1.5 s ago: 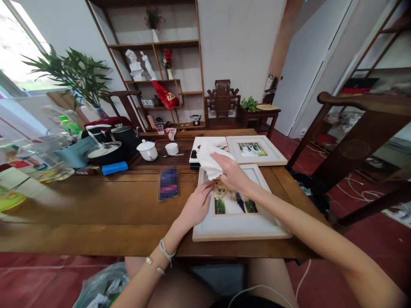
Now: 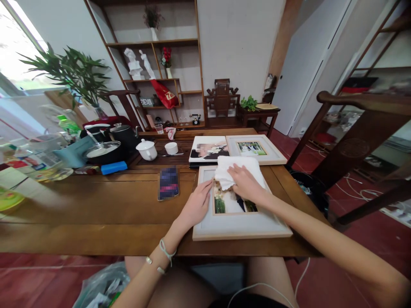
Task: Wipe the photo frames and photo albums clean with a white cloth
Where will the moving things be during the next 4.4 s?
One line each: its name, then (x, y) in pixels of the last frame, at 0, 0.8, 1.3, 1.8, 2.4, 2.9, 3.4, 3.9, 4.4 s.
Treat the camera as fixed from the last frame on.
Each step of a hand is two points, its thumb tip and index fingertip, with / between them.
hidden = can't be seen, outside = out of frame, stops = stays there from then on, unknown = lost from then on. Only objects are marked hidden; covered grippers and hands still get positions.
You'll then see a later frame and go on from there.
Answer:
white cloth: (239, 173) (235, 222) (244, 184) (250, 198) (255, 184) (257, 168) (259, 216) (255, 168) (234, 224)
right hand: (237, 184)/(228, 172) (245, 245)/(220, 220) (246, 198)/(230, 185) (259, 214)/(236, 197) (254, 200)/(241, 189) (256, 180)/(246, 169) (264, 236)/(240, 216) (256, 182)/(243, 168) (238, 240)/(223, 224)

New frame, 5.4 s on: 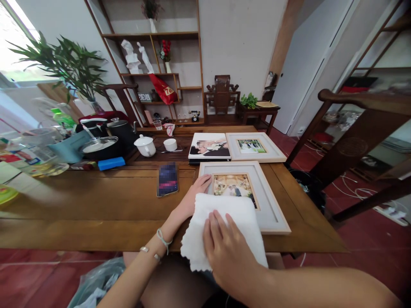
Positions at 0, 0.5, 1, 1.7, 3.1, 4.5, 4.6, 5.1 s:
white cloth: (225, 231) (262, 193) (244, 215) (258, 184) (260, 193) (249, 177) (251, 168) (244, 212)
right hand: (209, 249)/(204, 222) (259, 210)/(243, 192) (249, 234)/(228, 214) (259, 200)/(245, 182) (258, 208)/(245, 200) (252, 191)/(234, 175) (250, 181)/(237, 166) (240, 234)/(224, 209)

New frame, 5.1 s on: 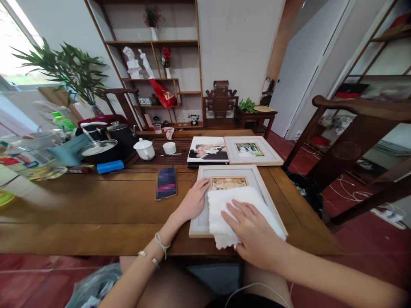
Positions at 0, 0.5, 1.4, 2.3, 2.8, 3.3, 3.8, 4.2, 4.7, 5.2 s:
white cloth: (241, 215) (237, 175) (208, 160) (247, 171) (218, 170) (257, 176) (255, 205) (248, 161) (256, 210) (253, 178)
right hand: (238, 237)/(222, 212) (231, 187)/(223, 172) (218, 168)/(212, 168) (245, 178)/(238, 175) (215, 177)/(211, 175) (252, 184)/(245, 179) (259, 224)/(237, 203) (246, 172)/(242, 163) (261, 230)/(238, 210) (255, 191)/(241, 175)

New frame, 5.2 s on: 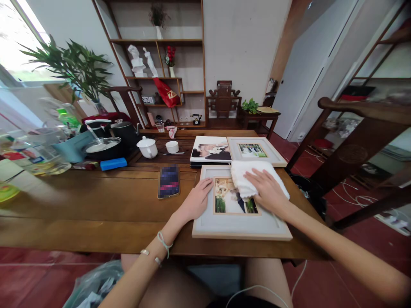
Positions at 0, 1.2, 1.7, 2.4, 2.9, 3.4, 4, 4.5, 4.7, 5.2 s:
white cloth: (257, 180) (255, 193) (250, 175) (254, 190) (262, 184) (251, 210) (247, 183) (244, 216) (247, 183) (239, 199)
right hand: (259, 192)/(244, 176) (259, 209)/(239, 190) (247, 186)/(237, 173) (255, 205)/(239, 186) (254, 194)/(246, 181) (249, 226)/(233, 202) (242, 195)/(232, 181) (244, 236)/(226, 209) (244, 195)/(233, 178) (238, 214)/(225, 197)

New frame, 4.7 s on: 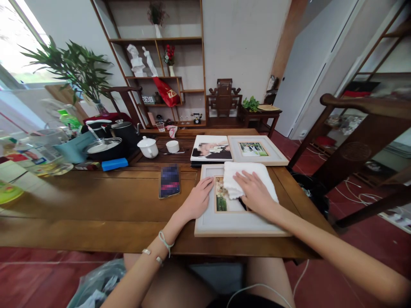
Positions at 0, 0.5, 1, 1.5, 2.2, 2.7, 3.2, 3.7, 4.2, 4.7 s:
white cloth: (249, 181) (240, 198) (245, 195) (234, 224) (213, 160) (213, 165) (243, 167) (258, 213) (254, 167) (254, 238)
right hand: (246, 194)/(233, 177) (239, 213)/(226, 196) (235, 208)/(230, 195) (222, 240)/(215, 218) (220, 166)/(211, 162) (219, 177)/(204, 171) (253, 178)/(234, 172) (260, 229)/(238, 211) (254, 178)/(241, 163) (261, 261)/(230, 230)

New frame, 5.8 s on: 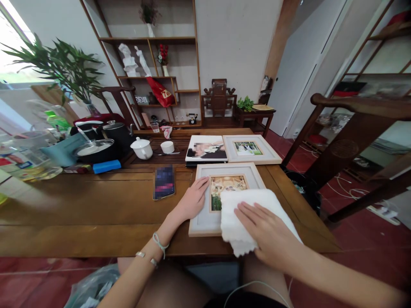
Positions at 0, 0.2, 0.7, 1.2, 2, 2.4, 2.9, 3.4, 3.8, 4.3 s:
white cloth: (256, 220) (250, 181) (246, 192) (242, 197) (237, 229) (241, 186) (230, 194) (225, 206) (225, 163) (212, 167)
right hand: (258, 239)/(234, 213) (251, 194)/(236, 176) (243, 205)/(232, 187) (245, 212)/(227, 191) (242, 253)/(217, 223) (245, 200)/(227, 183) (227, 207)/(219, 194) (219, 218)/(212, 204) (222, 171)/(216, 166) (211, 174)/(201, 171)

